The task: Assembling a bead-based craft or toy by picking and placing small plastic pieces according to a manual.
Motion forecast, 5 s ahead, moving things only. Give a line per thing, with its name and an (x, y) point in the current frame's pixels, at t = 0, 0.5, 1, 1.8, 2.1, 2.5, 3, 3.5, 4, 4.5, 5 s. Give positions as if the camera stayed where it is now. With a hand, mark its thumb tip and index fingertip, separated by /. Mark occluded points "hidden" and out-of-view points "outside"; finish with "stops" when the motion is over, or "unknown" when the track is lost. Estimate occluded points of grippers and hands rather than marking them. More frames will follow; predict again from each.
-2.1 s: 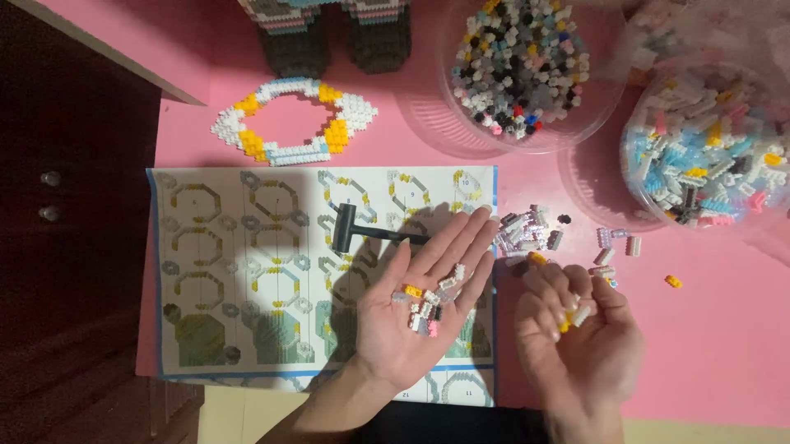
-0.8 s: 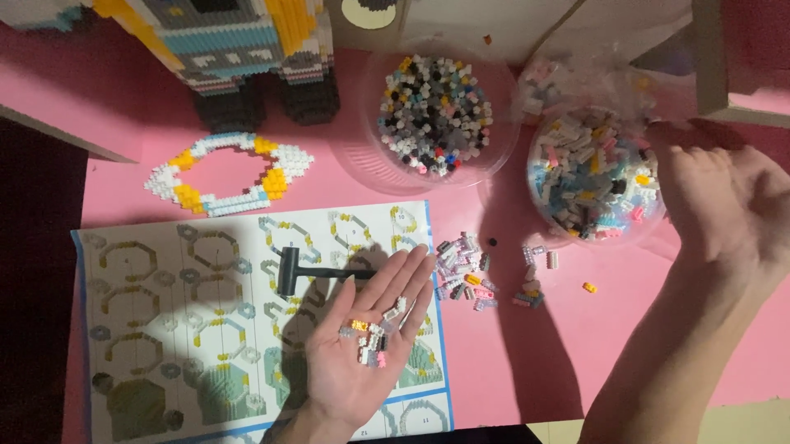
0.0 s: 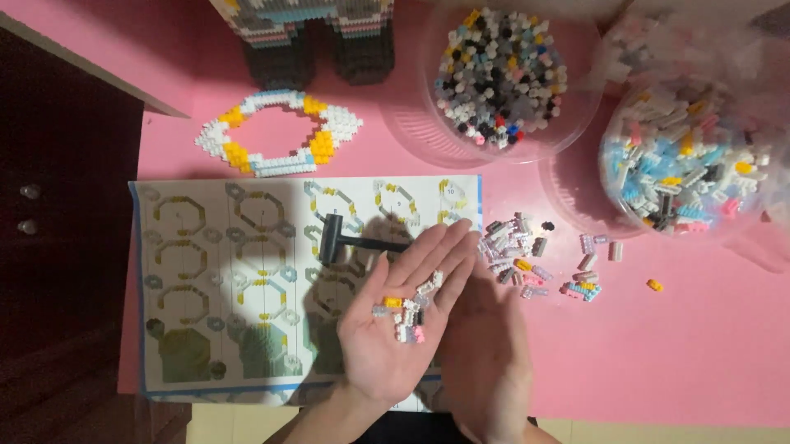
handful of white, yellow, pink and grey bricks: (411, 310) (449, 337) (690, 352) hidden hidden hidden hidden hidden hidden hidden hidden
left hand: (385, 259)/(446, 233) (418, 328)/(506, 302) (445, 433)/(449, 398) (428, 370)/(456, 346) (433, 362)/(474, 360) (464, 303)/(494, 309) (492, 302)/(523, 328) (504, 298)/(540, 323) (495, 299)/(535, 310) (468, 300)/(511, 301) (462, 298)/(503, 295)
right hand: (520, 288)/(463, 256) (458, 286)/(431, 259) (732, 309)/(739, 290) outside outside (615, 306)/(641, 295) (585, 301)/(602, 296) (600, 316)/(597, 292) (604, 324)/(600, 311) (564, 316)/(561, 303) (549, 294)/(550, 278)

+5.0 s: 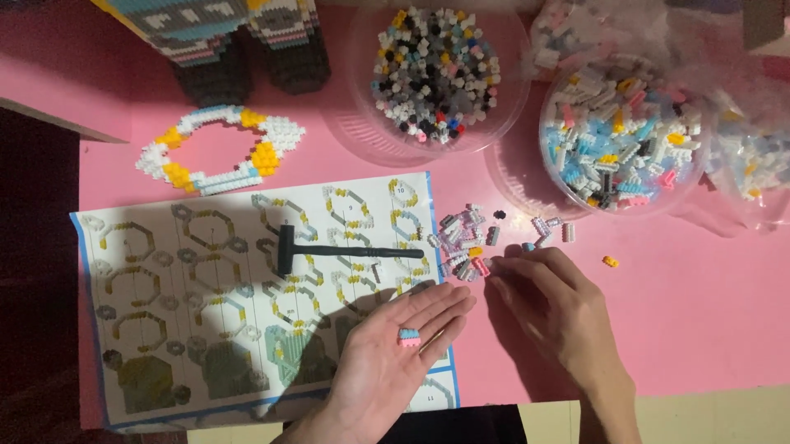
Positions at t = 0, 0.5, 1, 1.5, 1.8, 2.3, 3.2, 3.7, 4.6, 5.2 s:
handful of white, grey, blue and pink bricks: (409, 337) (417, 337) (416, 337) (421, 333) (420, 331) (418, 328) (413, 324) (412, 326) (387, 304) (399, 301)
left hand: (410, 296)/(453, 289) (418, 301)/(445, 294) (415, 300)/(454, 292) (416, 297)/(456, 293) (413, 295)/(454, 291) (411, 293)/(453, 288) (403, 291)/(421, 289) (405, 287)/(452, 288) (378, 270)/(422, 262) (397, 268)/(438, 261)
right hand: (499, 283)/(498, 267) (467, 343)/(466, 313) (484, 287)/(487, 277) (450, 253)/(468, 227) (457, 245)/(469, 228) (462, 246)/(464, 234) (442, 267)/(450, 267) (462, 230)/(456, 205) (445, 239)/(444, 213) (481, 234)/(480, 218)

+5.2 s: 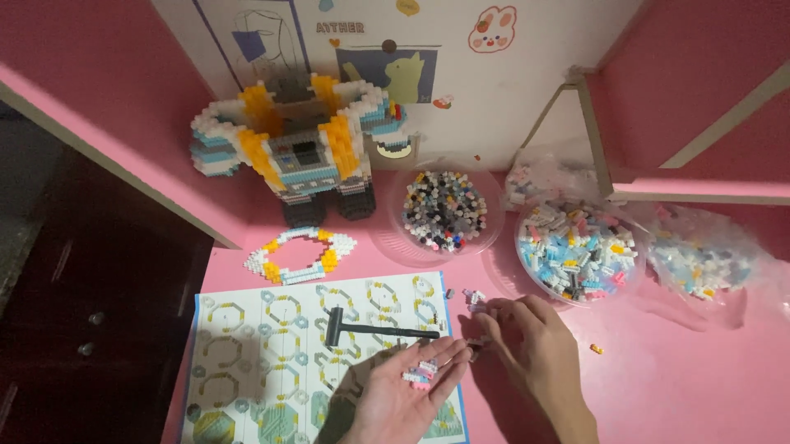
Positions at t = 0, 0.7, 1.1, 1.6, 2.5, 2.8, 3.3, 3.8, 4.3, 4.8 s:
handful of white, grey, blue and pink bricks: (421, 374) (422, 382) (417, 383) (425, 393) (414, 396) (402, 393) (421, 398) (420, 388) stops
left hand: (420, 345)/(452, 341) (420, 350)/(452, 346) (418, 352)/(448, 349) (420, 358)/(456, 358) (414, 367)/(438, 361) (404, 362)/(427, 355) (421, 366)/(444, 367) (416, 357)/(442, 358) (417, 355)/(444, 354) (422, 356)/(438, 357)
right hand: (482, 317)/(482, 307) (476, 306)/(460, 319) (468, 308)/(467, 303) (491, 354)/(493, 344) (468, 374)/(461, 353) (473, 349)/(471, 341) (508, 338)/(498, 322) (486, 337)/(489, 319) (488, 341)/(487, 323) (456, 375)/(459, 351)

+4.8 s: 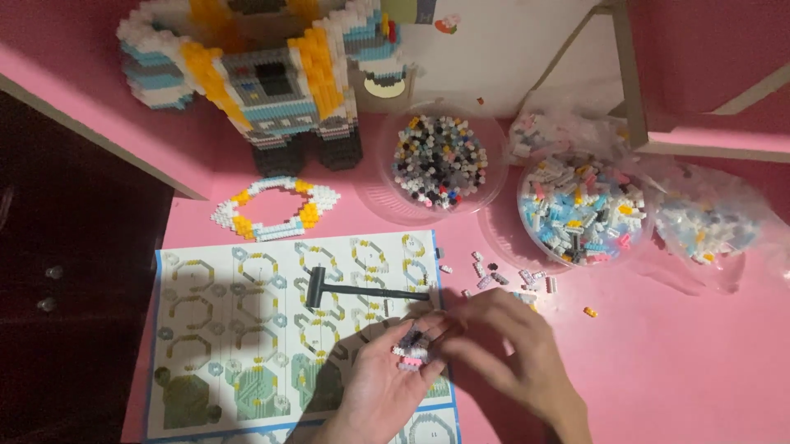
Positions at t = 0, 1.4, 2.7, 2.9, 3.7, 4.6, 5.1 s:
handful of white, grey, blue and pink bricks: (412, 349) (418, 347) (421, 345) (420, 352) (382, 371) (385, 364) (372, 363)
left hand: (411, 320)/(428, 320) (413, 319)/(444, 317) (418, 316)/(447, 317) (418, 323)/(450, 323) (377, 343)/(402, 339) (375, 336)/(399, 329) (362, 336)/(392, 336)
right hand: (449, 342)/(453, 316) (485, 286)/(491, 278) (500, 281)/(511, 275) (500, 276)/(503, 271) (430, 316)/(428, 309) (404, 344)/(407, 337) (508, 258)/(507, 251)

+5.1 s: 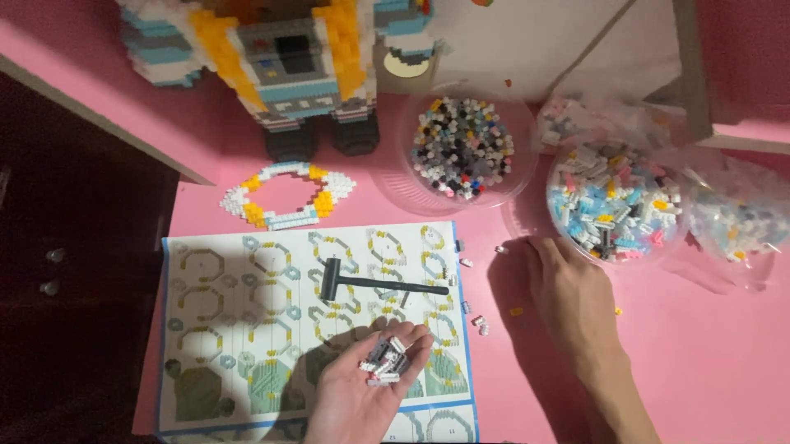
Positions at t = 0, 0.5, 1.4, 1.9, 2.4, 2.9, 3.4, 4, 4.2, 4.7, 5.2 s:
handful of white, grey, blue and pink bricks: (386, 359) (344, 363) (332, 345) (335, 330) (383, 330) (409, 326) (426, 329) (423, 331) (426, 333) (437, 326) (445, 317)
left hand: (376, 332)/(407, 332) (329, 343)/(361, 332) (303, 319)/(334, 300) (314, 313)/(340, 293) (377, 311)/(407, 297) (393, 303)/(423, 294) (414, 301)/(444, 297) (410, 304)/(440, 298) (413, 305)/(442, 300) (429, 298)/(457, 292) (438, 290)/(468, 285)
right hand: (529, 252)/(527, 245) (440, 260)/(452, 255) (389, 326)/(389, 317) (397, 329)/(398, 326) (404, 365)/(396, 337) (596, 293)/(590, 284) (553, 263)/(578, 280) (553, 269)/(566, 261) (550, 273)/(558, 269) (524, 299)/(528, 282) (555, 325)/(548, 302)

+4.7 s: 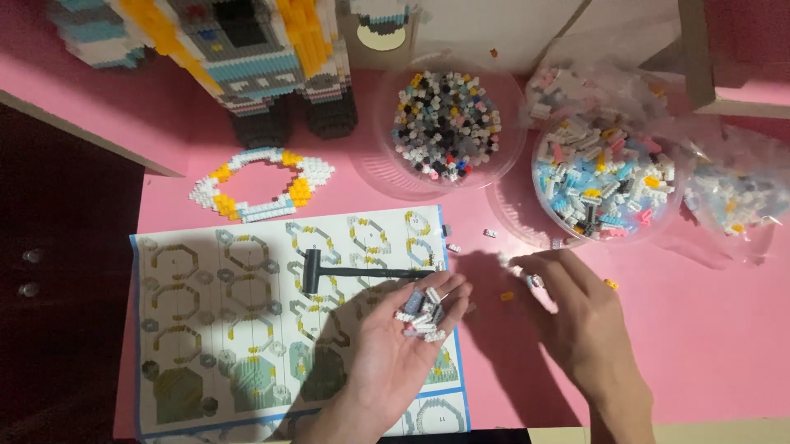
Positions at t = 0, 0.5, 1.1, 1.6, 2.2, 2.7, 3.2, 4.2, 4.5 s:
handful of white, grey, blue and pink bricks: (422, 313) (430, 304) (395, 311) (412, 337) (421, 324) (436, 332) (424, 324) (429, 326) (438, 317)
left hand: (414, 285)/(443, 277) (423, 276)/(454, 270) (386, 286)/(414, 281) (404, 302)/(422, 312) (412, 291)/(435, 295) (433, 296)/(457, 302) (421, 290)/(447, 292) (428, 293)/(454, 290) (434, 282)/(465, 284)
right hand: (512, 282)/(516, 265) (544, 309)/(536, 286) (450, 346)/(458, 338) (544, 289)/(548, 289) (515, 291)/(521, 292) (593, 276)/(584, 275) (560, 286)/(559, 281) (476, 314)/(486, 314) (559, 316)/(514, 282)

